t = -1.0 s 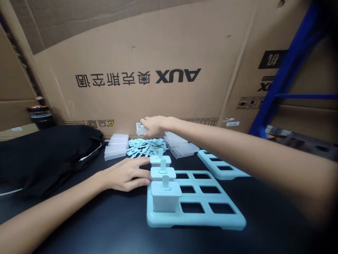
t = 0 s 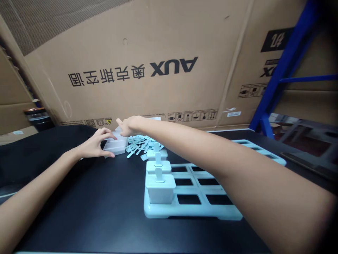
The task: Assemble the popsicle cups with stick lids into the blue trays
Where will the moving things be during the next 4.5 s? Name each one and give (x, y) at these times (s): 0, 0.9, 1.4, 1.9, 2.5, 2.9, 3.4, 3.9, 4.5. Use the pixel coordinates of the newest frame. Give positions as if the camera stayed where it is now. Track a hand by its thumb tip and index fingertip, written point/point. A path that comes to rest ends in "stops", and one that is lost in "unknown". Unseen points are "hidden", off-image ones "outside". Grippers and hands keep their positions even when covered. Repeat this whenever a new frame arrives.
translucent popsicle cup: (157, 159) (157, 159) (157, 159) (157, 159) (157, 162) (157, 161) (156, 161) (155, 162) (134, 147)
blue stick lid: (157, 152) (157, 152) (157, 152) (157, 152) (157, 155) (157, 154) (156, 154) (156, 155) (139, 137)
left hand: (113, 155)/(115, 140) (106, 159)/(102, 151) (105, 159)/(103, 152) (102, 155)/(98, 150) (149, 177)/(160, 167) (159, 171)/(157, 162) (157, 169)/(153, 163) (159, 169)/(153, 164) (142, 143)/(134, 142)

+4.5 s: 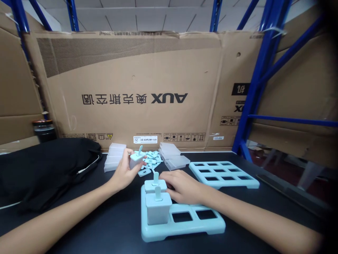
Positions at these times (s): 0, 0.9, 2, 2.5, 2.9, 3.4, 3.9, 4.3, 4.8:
translucent popsicle cup: (135, 164) (128, 142) (108, 142) (110, 146) (116, 148) (118, 149) (122, 151) stops
blue stick lid: (138, 155) (133, 144) hidden hidden hidden hidden hidden hidden hidden
left hand: (142, 160)/(136, 158) (137, 147)/(132, 140) (115, 142)/(112, 133) (110, 140)/(106, 142) (111, 145)/(109, 145) (114, 150)/(110, 151) (150, 194)/(162, 174) (159, 202)/(163, 194) (160, 204)/(163, 194)
right hand: (164, 188)/(166, 189) (164, 188)/(163, 189) (164, 187)/(164, 189) (164, 187)/(163, 188) (164, 188)/(163, 188) (164, 187)/(164, 189) (163, 188)/(161, 187) (164, 190)/(164, 190) (164, 185)/(164, 181)

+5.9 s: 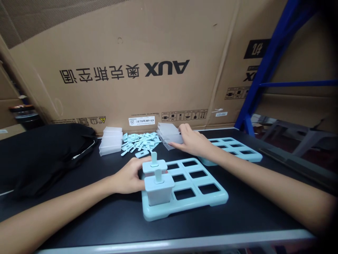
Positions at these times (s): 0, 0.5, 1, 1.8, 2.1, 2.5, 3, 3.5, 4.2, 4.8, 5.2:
translucent popsicle cup: (154, 174) (154, 171) (152, 169) (139, 149) (129, 142) (127, 142) (128, 143) (128, 143) (136, 155) (148, 121) (172, 121)
blue stick lid: (155, 165) (154, 162) (152, 161) (134, 138) (136, 134) (133, 140) (135, 141) (133, 141) hidden hidden hidden
left hand: (159, 184)/(165, 173) (158, 182)/(161, 172) (157, 179)/(157, 174) (144, 149)/(144, 147) (134, 144)/(130, 139) (117, 143)/(128, 134) (134, 149)/(128, 134) (134, 147)/(126, 137) (142, 161)/(145, 148) (153, 118)/(145, 121) (163, 113)/(171, 116)
right hand: (170, 143)/(178, 132) (172, 146)/(179, 137) (163, 174)/(164, 171) (165, 169)/(162, 168) (165, 170)/(163, 168) (165, 169)/(163, 169) (165, 169)/(163, 168) (166, 169)/(163, 169) (165, 169)/(163, 169) (164, 137)/(162, 125) (173, 131)/(173, 120)

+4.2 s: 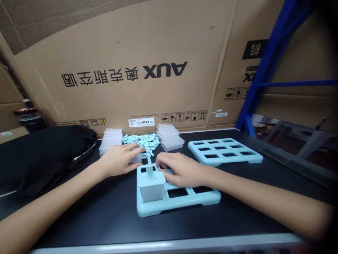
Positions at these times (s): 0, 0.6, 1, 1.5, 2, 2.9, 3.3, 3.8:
translucent popsicle cup: (135, 156) (145, 123) (169, 123) (179, 132) (177, 136) (172, 137) stops
left hand: (141, 162)/(144, 149) (150, 120)/(142, 123) (160, 115)/(168, 118) (146, 143)/(150, 143) (149, 164)/(151, 164) (146, 157)/(148, 158) (134, 166)/(146, 157) (148, 214)/(154, 186)
right hand: (163, 171)/(161, 170) (160, 139)/(159, 126) (170, 133)/(171, 122) (181, 138)/(176, 126) (180, 142)/(176, 132) (175, 143)/(173, 132) (170, 213)/(156, 185) (156, 209)/(167, 195)

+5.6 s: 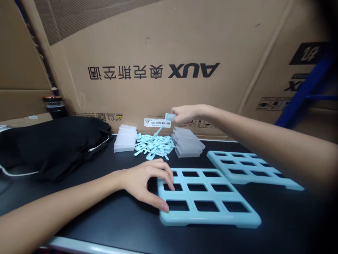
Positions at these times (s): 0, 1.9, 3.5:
blue nine-slot tray: (201, 194) (199, 191) (238, 150)
left hand: (169, 220)/(175, 194) (131, 152)/(134, 132) (142, 156)/(147, 156)

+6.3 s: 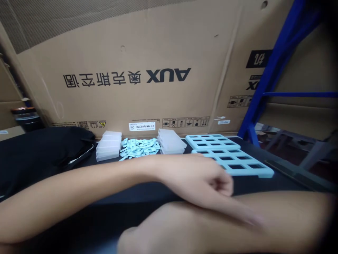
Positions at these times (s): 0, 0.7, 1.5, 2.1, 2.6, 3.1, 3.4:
translucent popsicle cup: (109, 146) (117, 147) hidden hidden hidden hidden hidden
stack of translucent cups: (109, 149) (114, 147) (111, 147) (117, 148) (119, 146) (115, 148) (115, 148)
stack of translucent cups: (171, 143) (171, 144) (155, 142) (157, 146) (157, 146) (163, 146) (159, 146)
left hand: (273, 235)/(213, 203) (116, 158)/(116, 138) (112, 137)/(109, 128) (114, 143)/(114, 136) (120, 145)/(122, 136) (149, 191)/(160, 175) (149, 183)/(158, 175)
right hand: (129, 225)/(139, 217) (172, 165)/(175, 130) (158, 154)/(151, 139) (129, 198)/(127, 165) (140, 165)/(143, 154) (165, 133)/(173, 125) (163, 142)/(165, 132)

